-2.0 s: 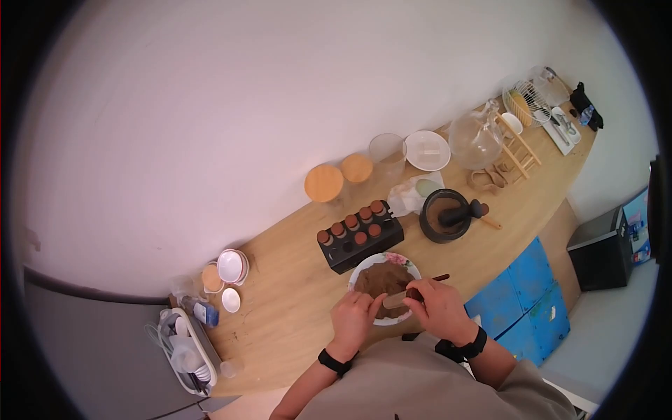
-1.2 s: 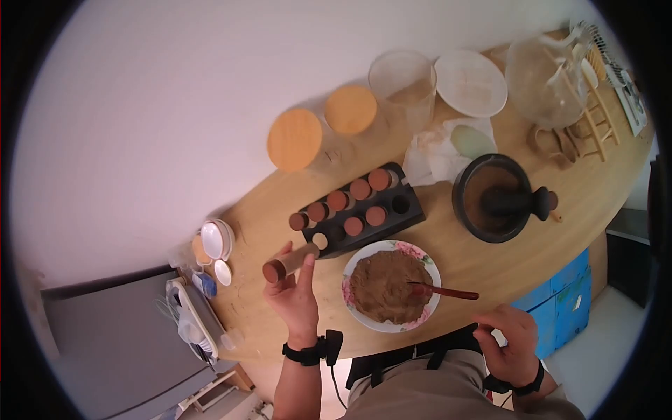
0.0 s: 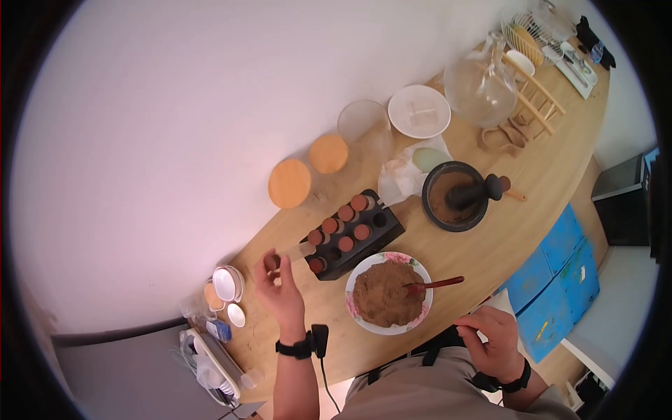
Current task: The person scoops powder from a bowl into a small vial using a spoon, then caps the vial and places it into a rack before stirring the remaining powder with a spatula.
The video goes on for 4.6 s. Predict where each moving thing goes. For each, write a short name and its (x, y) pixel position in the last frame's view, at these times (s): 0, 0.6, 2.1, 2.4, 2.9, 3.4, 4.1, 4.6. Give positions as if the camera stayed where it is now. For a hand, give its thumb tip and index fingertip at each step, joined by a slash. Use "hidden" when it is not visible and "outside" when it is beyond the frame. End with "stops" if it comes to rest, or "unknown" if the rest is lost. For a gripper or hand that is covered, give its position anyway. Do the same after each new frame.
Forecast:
clear glass vial: (294, 253) (332, 351) (357, 394) (362, 395) (378, 391) (386, 388) (345, 360) (341, 356)
brown vial cap: (272, 261) (325, 350) (365, 411) (372, 414) (397, 400) (400, 414) (478, 262) (467, 249)
left hand: (286, 258)/(274, 252) (341, 360)/(335, 339) (360, 407)/(365, 387) (366, 406)/(371, 388) (373, 406)/(380, 389) (372, 405)/(379, 390) (354, 365)/(349, 353) (349, 359)/(341, 347)
right hand: (459, 329)/(458, 325) (350, 376)/(349, 350) (361, 410)/(356, 384) (365, 415)/(364, 398) (394, 402)/(387, 385) (415, 410)/(402, 419) (470, 268)/(474, 258) (466, 258)/(467, 248)

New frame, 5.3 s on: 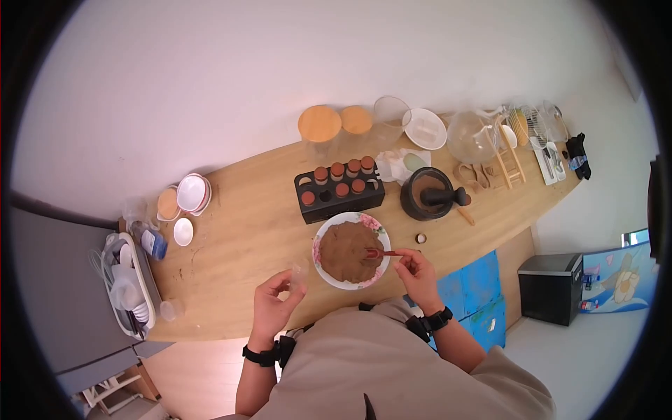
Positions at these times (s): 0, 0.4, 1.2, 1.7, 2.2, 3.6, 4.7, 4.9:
clear glass vial: (297, 278) (288, 282) (297, 281) (296, 279) (300, 276) (302, 281) (302, 291) (301, 294)
left hand: (304, 288)/(299, 273) (296, 295)/(290, 279) (304, 295)/(298, 279) (303, 294)/(297, 279) (306, 291)/(302, 275) (311, 291)/(304, 274) (311, 302)/(302, 286) (310, 304)/(302, 289)
right hand: (393, 266)/(395, 251) (401, 265)/(404, 280) (403, 247)/(401, 241) (390, 254)/(388, 248) (395, 262)/(391, 255) (398, 252)/(398, 247) (391, 251)/(390, 250) (396, 246)/(394, 246)

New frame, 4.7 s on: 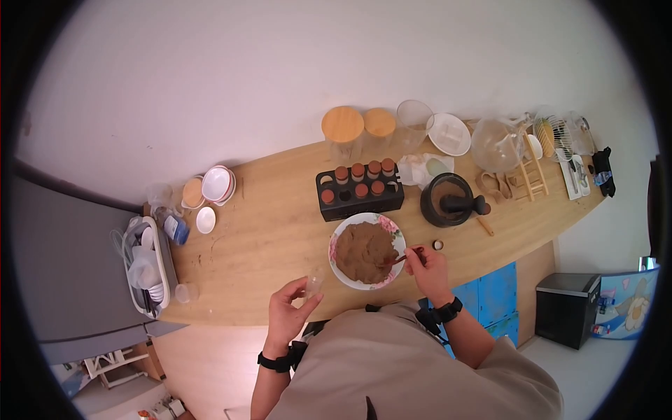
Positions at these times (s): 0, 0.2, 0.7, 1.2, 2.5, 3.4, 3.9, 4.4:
right hand: (405, 254)/(404, 254) (410, 250)/(409, 250) (403, 249)/(401, 251) (411, 253)/(407, 250) (416, 250)/(410, 247) stops

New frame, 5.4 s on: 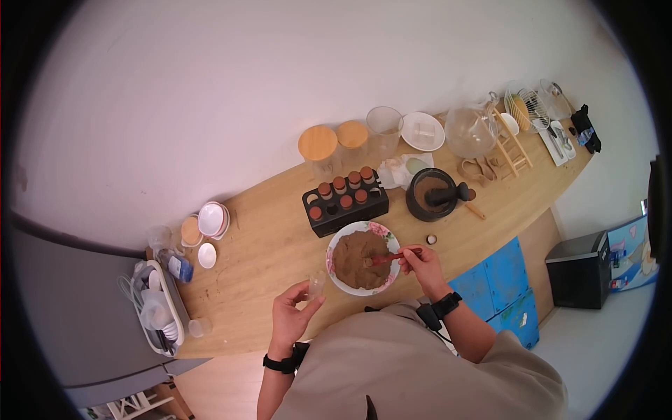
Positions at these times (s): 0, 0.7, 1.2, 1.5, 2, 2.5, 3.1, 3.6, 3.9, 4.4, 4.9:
clear glass vial: (315, 287) (324, 284) (339, 279) (347, 275) (343, 276) (334, 284) (336, 282) (341, 280) (347, 278) (353, 269) (350, 269)
red-brown spoon: (396, 256) (399, 256) (399, 248) (404, 244) (406, 246) (401, 241) (394, 241) (400, 245) (406, 246) (412, 242) (408, 248)
left hand: (321, 299)/(316, 283) (329, 296)/(323, 280) (346, 287)/(339, 271) (351, 284)/(345, 268) (349, 285)/(343, 269) (341, 291)/(332, 276) (343, 290)/(334, 275) (346, 287)/(339, 271) (350, 286)/(344, 270) (353, 278)/(349, 262) (352, 277)/(346, 262)
right hand: (405, 251)/(398, 252) (408, 252)/(401, 252) (418, 241)/(410, 241) (424, 236)/(415, 237) (419, 238)/(412, 239) (408, 243)/(406, 239) (403, 235)/(398, 237) (410, 237)/(404, 240) (419, 236)/(412, 238) (429, 234)/(421, 235) (425, 243)/(418, 241)

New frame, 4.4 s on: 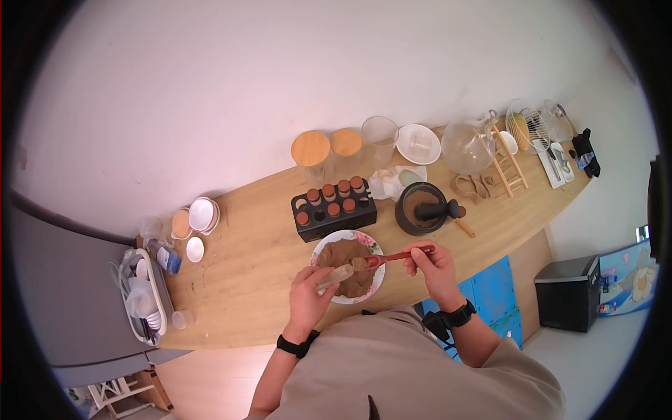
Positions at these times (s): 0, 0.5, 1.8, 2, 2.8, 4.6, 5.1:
red-brown spoon: (395, 256) (389, 262) (387, 261) (383, 259) (381, 256) hidden (382, 257)
right hand: (413, 249)/(405, 250) (407, 259)/(400, 256) (400, 267)/(393, 262) (396, 265)/(390, 260) (393, 264)/(387, 257) unknown

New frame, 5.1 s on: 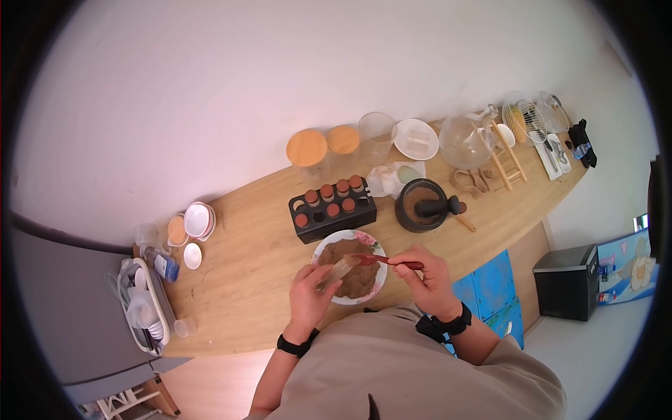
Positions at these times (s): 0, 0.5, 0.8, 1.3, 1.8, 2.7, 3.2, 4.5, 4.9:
clear glass vial: (336, 273) (335, 273) (335, 275) (337, 274) (338, 275) (339, 276) (340, 274) (322, 284) (337, 274)
right hand: (398, 269)/(392, 261) (398, 272)/(392, 263) (392, 278)/(387, 270) (392, 282)/(387, 274) (390, 288)/(387, 278) (401, 280)/(398, 271) (404, 277)/(402, 267) (401, 266)/(396, 264) (398, 265)/(393, 262)

